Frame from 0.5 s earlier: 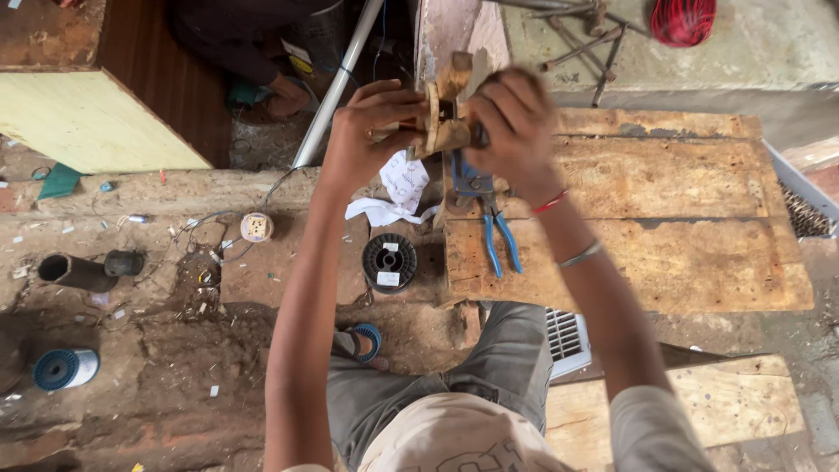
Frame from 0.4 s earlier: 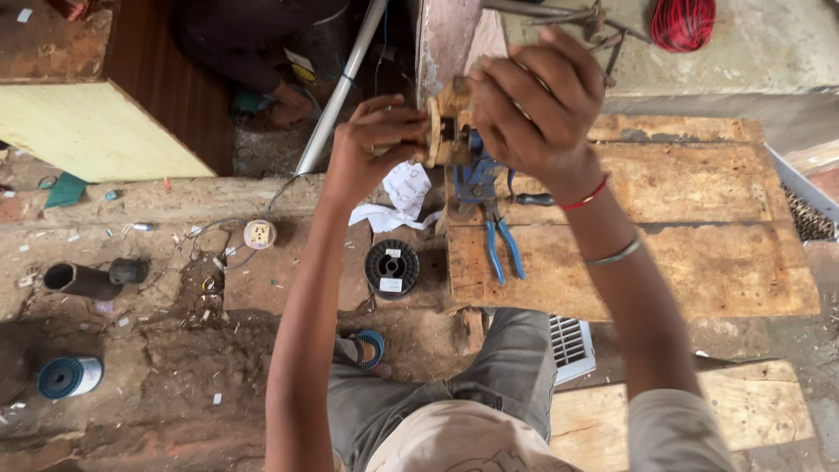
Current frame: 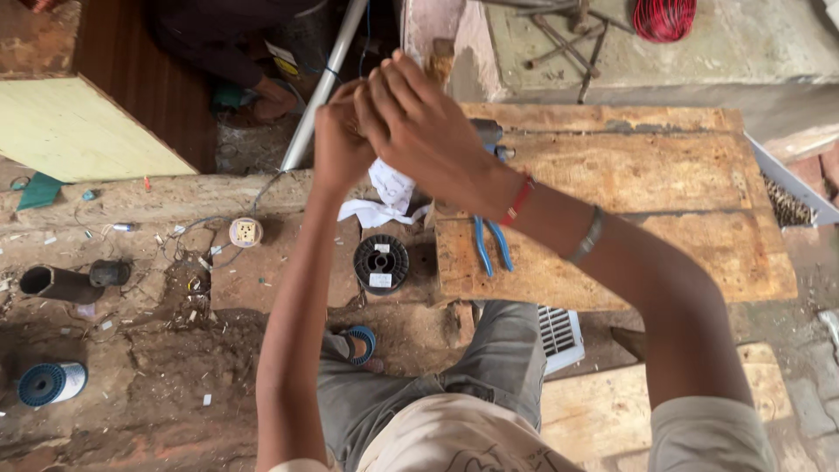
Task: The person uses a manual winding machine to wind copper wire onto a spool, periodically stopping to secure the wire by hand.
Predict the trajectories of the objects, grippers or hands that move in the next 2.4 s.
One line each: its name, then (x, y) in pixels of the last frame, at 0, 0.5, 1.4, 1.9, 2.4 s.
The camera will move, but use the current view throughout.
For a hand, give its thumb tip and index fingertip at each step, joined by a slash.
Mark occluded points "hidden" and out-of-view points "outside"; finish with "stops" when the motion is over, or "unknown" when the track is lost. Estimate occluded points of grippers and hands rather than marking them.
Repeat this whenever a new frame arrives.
wooden winding spool with copper coil: hidden hidden (391, 137) (401, 132) (406, 125)
left hand: (383, 110)/(390, 110) (364, 110)/(380, 99) (369, 116)/(378, 104) (394, 139)/(399, 141) (340, 157)/(367, 150)
right hand: (389, 117)/(371, 97) (394, 105)/(402, 109) (403, 101)/(406, 102) (490, 199)/(498, 200) (431, 375)/(409, 373)

